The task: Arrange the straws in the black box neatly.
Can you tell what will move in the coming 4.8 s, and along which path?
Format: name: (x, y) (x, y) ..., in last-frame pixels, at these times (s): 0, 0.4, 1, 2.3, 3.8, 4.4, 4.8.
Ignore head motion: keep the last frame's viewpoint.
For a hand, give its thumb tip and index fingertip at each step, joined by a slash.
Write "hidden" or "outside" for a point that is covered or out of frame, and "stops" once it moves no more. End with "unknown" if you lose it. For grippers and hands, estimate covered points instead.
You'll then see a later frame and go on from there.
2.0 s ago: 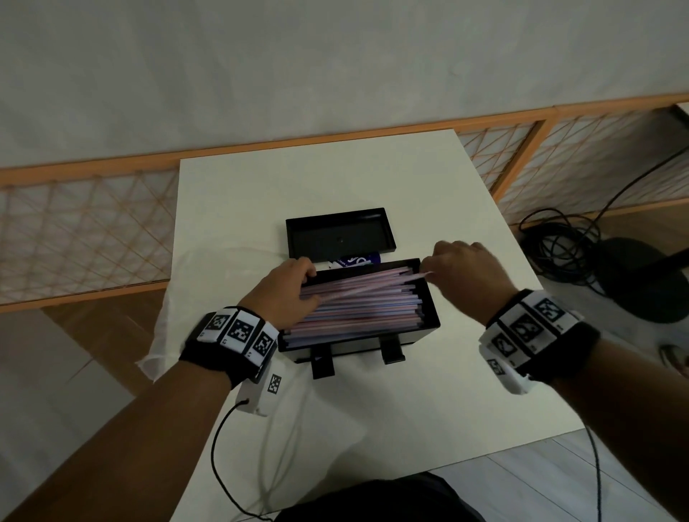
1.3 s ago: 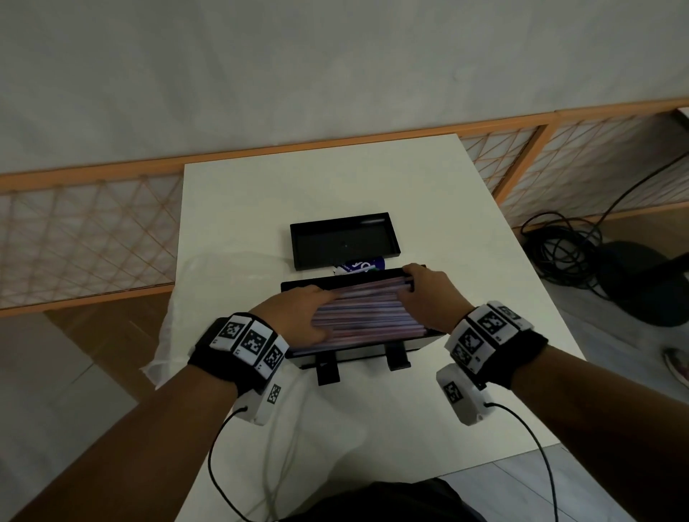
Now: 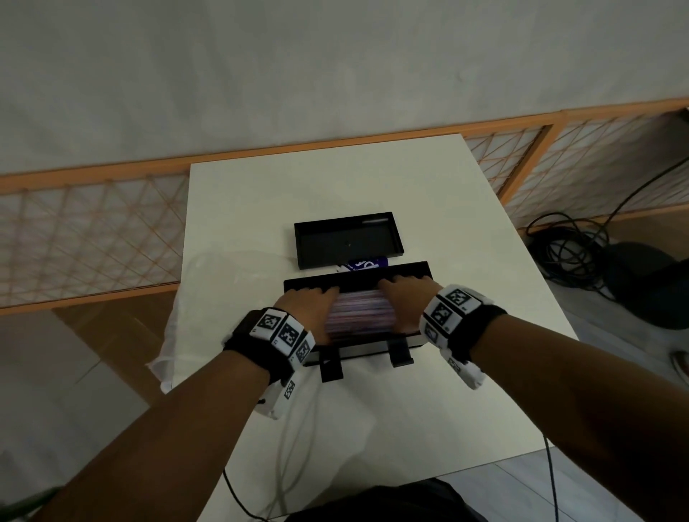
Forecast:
left hand: (339, 334)/(340, 290) (334, 338)/(338, 289) (344, 331)/(340, 276) (315, 297)/(328, 293) (334, 334)/(336, 302) (340, 320)/(340, 283) (337, 325)/(337, 289)
right hand: (388, 328)/(380, 291) (390, 320)/(378, 286) (390, 316)/(371, 266) (396, 300)/(376, 273) (401, 284)/(394, 288) (409, 276)/(404, 278) (404, 270)/(404, 278)

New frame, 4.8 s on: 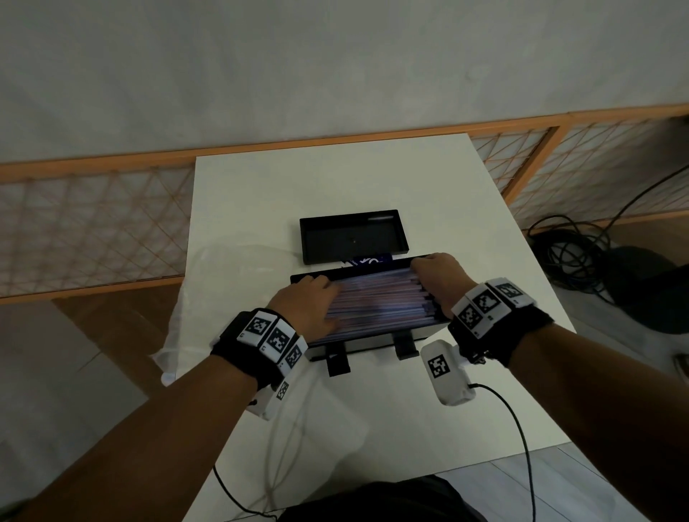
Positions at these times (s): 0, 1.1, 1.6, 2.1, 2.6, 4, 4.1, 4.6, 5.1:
left hand: (343, 320)/(343, 285) (342, 319)/(344, 286) (357, 323)/(349, 287) (316, 287)/(331, 278) (337, 323)/(346, 319) (337, 311)/(337, 311) (336, 311)/(335, 313) (295, 258)/(298, 258) (292, 262)/(293, 259)
right hand: (411, 267)/(411, 275) (400, 257)/(407, 280) (408, 261)/(417, 285) (410, 263)/(415, 282) (390, 314)/(391, 322) (399, 300)/(387, 295) (395, 300)/(384, 296) (428, 217)/(424, 211) (427, 219)/(429, 214)

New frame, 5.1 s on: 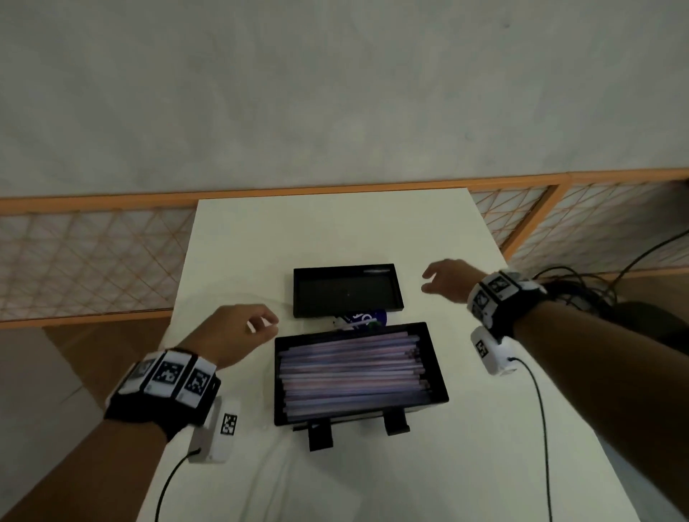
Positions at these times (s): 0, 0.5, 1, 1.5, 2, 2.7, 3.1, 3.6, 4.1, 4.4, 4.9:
single pale pink straw: hidden (332, 315) (331, 317) (337, 302) hidden hidden hidden hidden hidden hidden hidden
left hand: (274, 326)/(277, 324) (281, 359)/(286, 338) (280, 359)/(283, 341) (279, 361)/(280, 341) (300, 367)/(307, 351) (288, 421)/(303, 398) (316, 372)/(327, 359) (318, 377)/(324, 360) (325, 404)/(329, 353) (323, 404)/(327, 361) (321, 401)/(330, 347)
right hand: (422, 283)/(425, 276) (391, 295)/(399, 293) (363, 326)/(358, 317) (377, 307)/(378, 306) (383, 366)/(386, 371) (401, 355)/(395, 353) (405, 352)/(409, 361) (402, 345)/(402, 358) (383, 394)/(365, 359) (371, 404)/(363, 358) (391, 397)/(371, 355)

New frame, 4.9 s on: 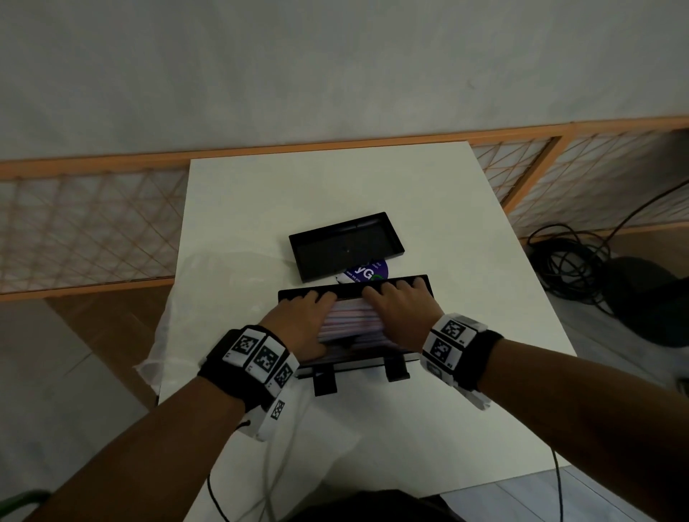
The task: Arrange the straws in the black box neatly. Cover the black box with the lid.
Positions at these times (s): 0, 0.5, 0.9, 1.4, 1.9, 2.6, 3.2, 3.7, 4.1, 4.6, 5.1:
bunch of pink and blue straws: (351, 322) (355, 327) (351, 325) (355, 323) (353, 325) (357, 323) (354, 322) (354, 322) (367, 320) (369, 318) (362, 321)
black rectangular lid: (346, 246) (346, 246) (346, 246) (346, 246) (346, 246) (346, 246) (346, 246) (346, 246) (346, 246) (346, 246) (368, 230)
left hand: (330, 344)/(335, 296) (337, 324)/(340, 300) (332, 332)/(336, 307) (342, 329)/(334, 305) (342, 331)/(337, 298) (327, 333)/(329, 315) (328, 317)/(333, 297) (323, 343)/(336, 341) (327, 333)/(336, 324) (326, 336)/(329, 325) (326, 335)/(330, 321)
right hand: (396, 340)/(375, 302) (380, 332)/(368, 295) (377, 334)/(373, 301) (376, 313)/(382, 295) (376, 307)/(381, 300) (396, 317)/(387, 312) (390, 321)/(380, 301) (387, 319)/(376, 305) (426, 256)/(415, 252) (402, 267)/(385, 250) (410, 239)/(411, 232)

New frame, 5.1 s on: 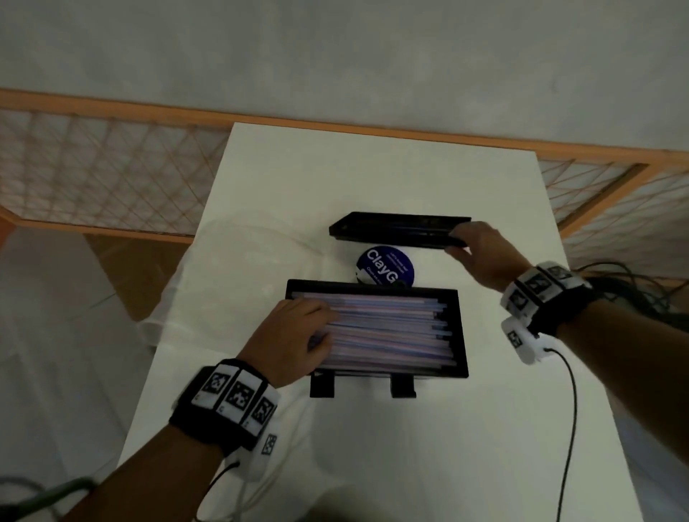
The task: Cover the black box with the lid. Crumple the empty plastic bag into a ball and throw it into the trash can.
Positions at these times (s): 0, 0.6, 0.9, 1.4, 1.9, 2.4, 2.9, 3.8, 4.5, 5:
bunch of pink and blue straws: (372, 333) (359, 396) (359, 396) (359, 396) hidden hidden hidden hidden hidden hidden
black rectangular lid: (401, 229) (411, 270) (391, 293) (383, 307) (377, 323) (373, 324) (372, 322) (379, 309) stops
clear plastic bag: (228, 283) (228, 283) (228, 283) (228, 283) (228, 283) (228, 283) (228, 283) (228, 283) (203, 322) (187, 335)
left hand: (330, 337)/(338, 321) (286, 271)/(294, 241) (295, 294)/(295, 255) (300, 315)/(294, 283) (294, 326)/(300, 310) (293, 328)/(293, 308) (293, 327)/(296, 307) (247, 303)/(219, 263) (200, 336)/(201, 320) (133, 369)/(147, 294)
right hand: (447, 249)/(449, 240) (528, 246)/(492, 267) (491, 252)/(472, 265) (463, 288)/(457, 283) (449, 299)/(449, 297) (441, 305)/(444, 297) (443, 305)/(451, 289) (470, 310)/(500, 280) (218, 386)/(201, 324) (170, 350)/(173, 344)

